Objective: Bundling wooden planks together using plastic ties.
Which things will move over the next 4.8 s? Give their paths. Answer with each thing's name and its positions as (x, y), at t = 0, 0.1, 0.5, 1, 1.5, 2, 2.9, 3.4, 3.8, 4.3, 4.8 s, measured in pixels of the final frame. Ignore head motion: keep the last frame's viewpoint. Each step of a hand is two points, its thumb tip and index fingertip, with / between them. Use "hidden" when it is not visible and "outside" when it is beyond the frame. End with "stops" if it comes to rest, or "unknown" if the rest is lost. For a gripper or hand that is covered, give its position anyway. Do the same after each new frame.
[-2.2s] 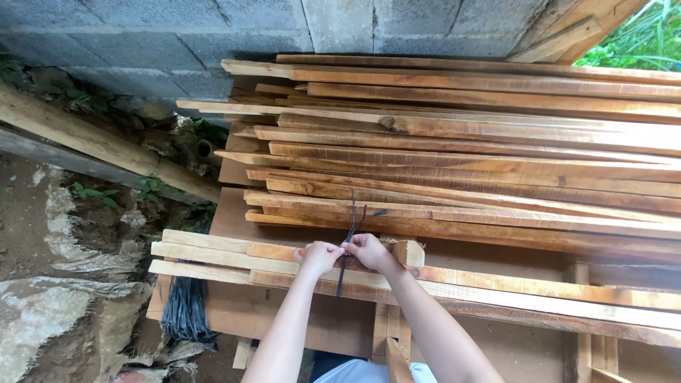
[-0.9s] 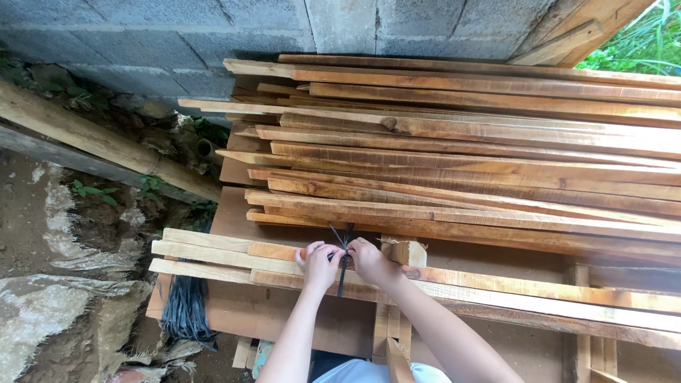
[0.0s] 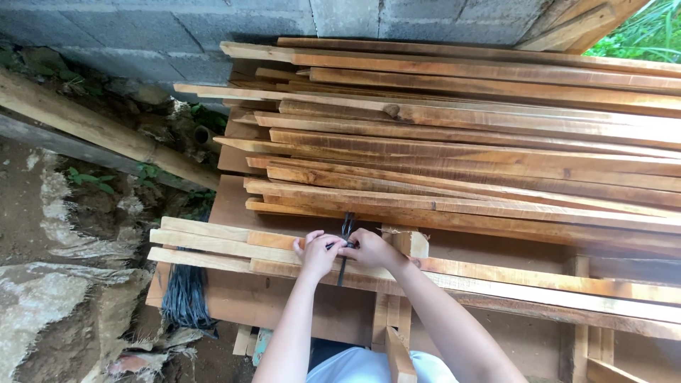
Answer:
left hand: (341, 243)/(343, 242) (341, 243)/(343, 242) (344, 241)/(344, 242) (340, 244)/(341, 242) (337, 239)/(341, 241) (343, 237)/(341, 235) (348, 242)/(343, 242) (344, 280)/(337, 239) (336, 287)/(338, 238) (303, 297)/(300, 269) (186, 312)/(187, 308)
right hand: (342, 254)/(354, 250) (343, 254)/(354, 250) (349, 247)/(349, 243) (355, 248)/(357, 247) (357, 262)/(363, 264) (346, 250)/(350, 238) (342, 222)/(340, 230) (342, 278)/(351, 244) (352, 290)/(352, 239) (337, 265)/(338, 232) (203, 322)/(203, 310)

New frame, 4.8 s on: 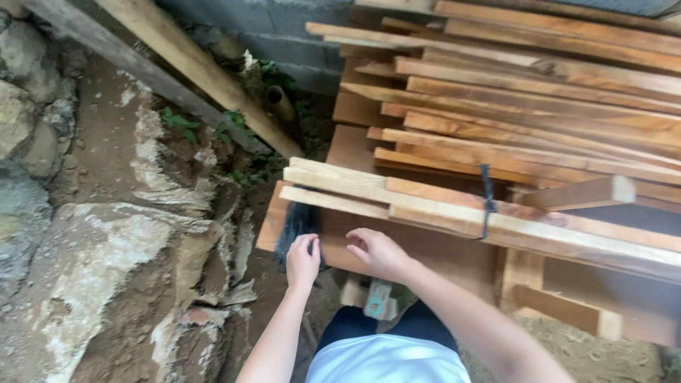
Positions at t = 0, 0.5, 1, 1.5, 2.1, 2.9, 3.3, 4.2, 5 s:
black plastic tie: hidden hidden hidden hidden hidden (385, 224) (516, 231) (680, 271) outside
left hand: (317, 242)/(317, 239) (296, 231)/(294, 230) (297, 232)/(294, 230) (296, 237)/(295, 235) (295, 238)/(302, 236) (319, 243)/(317, 240) (501, 259)/(498, 253) (645, 312)/(646, 256) (613, 304)/(638, 257)
right hand: (351, 249)/(349, 239) (302, 227)/(306, 223) (302, 221)/(306, 221) (306, 224)/(311, 224) (297, 223)/(300, 221) (386, 230)/(384, 234) (525, 241)/(522, 245) outside outside

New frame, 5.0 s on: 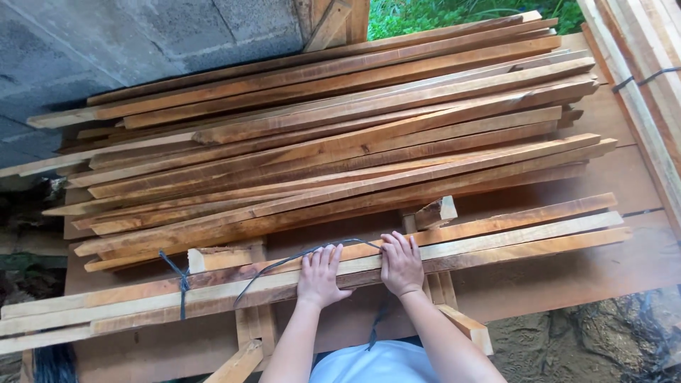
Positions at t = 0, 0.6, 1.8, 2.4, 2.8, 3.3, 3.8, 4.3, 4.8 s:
black plastic tie: (367, 243) (370, 245) (389, 241) (388, 254) (388, 266) (371, 266) (376, 271) (325, 317) (356, 290)
left hand: (349, 291)/(340, 244) (351, 293)/(340, 247) (413, 255)/(388, 244) (376, 282)/(381, 234) (374, 282)/(385, 233) (387, 272)/(378, 245) (377, 277)/(375, 277) (317, 256)/(322, 264) (365, 230)/(354, 239)
right hand: (382, 250)/(381, 248) (385, 250)/(384, 248) (409, 250)/(391, 253) (408, 251)/(395, 253) (408, 255)/(392, 262) (392, 289)/(386, 287) (390, 255)/(383, 250) (358, 315)/(358, 324) (377, 278)/(374, 288)

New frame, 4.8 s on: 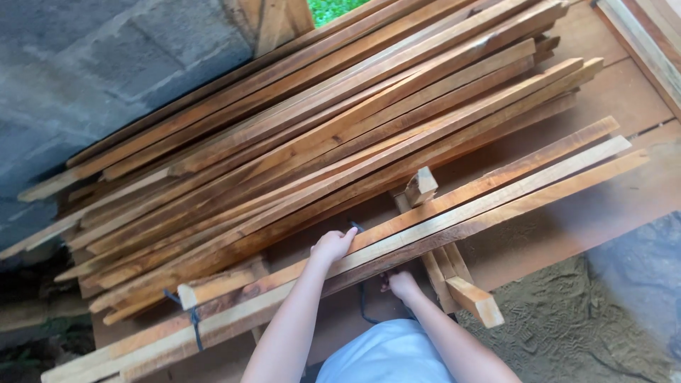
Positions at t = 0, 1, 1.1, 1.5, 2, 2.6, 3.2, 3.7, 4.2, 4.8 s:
black plastic tie: (362, 289) (386, 273) (372, 223) (375, 242) (378, 268) (376, 228) (370, 231) (351, 213) (366, 220) (362, 216)
left hand: (354, 228)/(348, 239) (373, 224)/(370, 231) (374, 226)/(370, 232) (376, 236)/(377, 228) (375, 233)/(376, 225) (373, 230)/(373, 242) (365, 226)/(372, 238) (363, 222)/(373, 225) (373, 230)/(379, 233) (373, 220)/(367, 199)
right hand: (383, 272)/(383, 282) (399, 246)/(385, 266) (394, 242)/(389, 269) (392, 248)/(387, 277) (380, 274)/(373, 275) (356, 178)/(353, 179) (377, 181)/(368, 179) (372, 241)/(373, 237) (383, 255)/(380, 255) (375, 228)/(372, 233)

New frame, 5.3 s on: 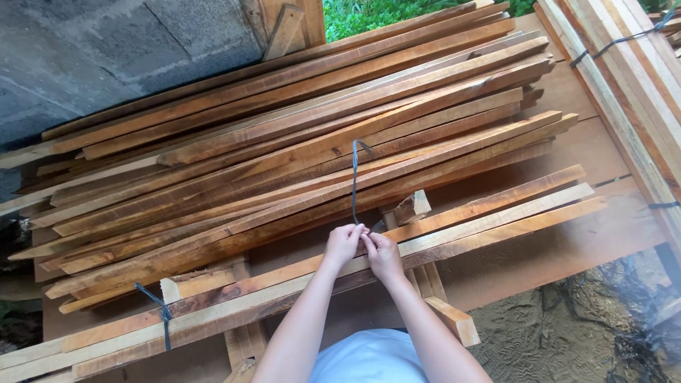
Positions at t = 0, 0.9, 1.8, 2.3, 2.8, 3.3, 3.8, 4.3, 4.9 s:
black plastic tie: (355, 218) (353, 232) (350, 220) (353, 210) (351, 213) (350, 214) (351, 214) (356, 232) (354, 218)
left hand: (364, 228)/(364, 239) (366, 243)/(364, 244) (357, 228)/(364, 236) (354, 219)/(353, 227) (356, 218)/(355, 232) (355, 219)/(356, 233) (357, 218)/(359, 233) (354, 221)/(362, 233) (353, 229)/(360, 239)
right hand: (363, 239)/(359, 243) (373, 251)/(368, 242) (364, 246)/(358, 247) (362, 255)/(362, 251) (362, 256)/(364, 258) (362, 257)/(364, 259) (361, 260)/(364, 260) (362, 259)/(363, 260) (372, 240)/(367, 255)

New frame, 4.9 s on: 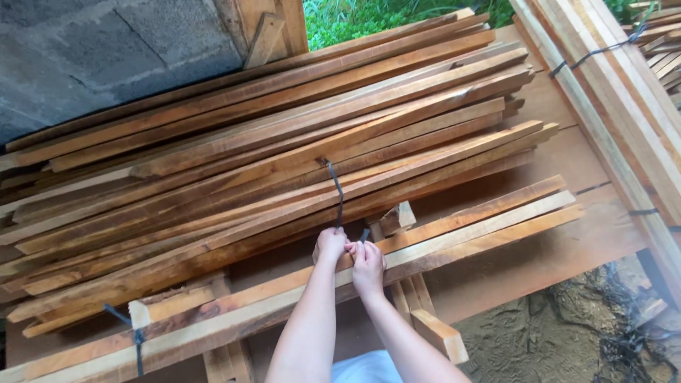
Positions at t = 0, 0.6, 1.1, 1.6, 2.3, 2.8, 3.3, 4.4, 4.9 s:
black plastic tie: (340, 220) (345, 227) (346, 232) (345, 233) (340, 237) (352, 228) (355, 234) (351, 235) (366, 235)
left hand: (340, 231)/(347, 242) (347, 226)/(350, 235) (350, 238)/(354, 247) (344, 229)/(351, 237) (333, 226)/(340, 230) (350, 221)/(363, 221) (340, 249)/(346, 245) (348, 247)/(351, 244) (353, 249)/(354, 245)
right hand: (359, 243)/(353, 258) (349, 269)/(350, 278) (351, 264)/(352, 276) (354, 262)/(351, 272) (349, 235)/(354, 235) (350, 243)/(347, 242) (352, 243)/(346, 245) (352, 253)/(345, 246) (357, 249)/(354, 244)

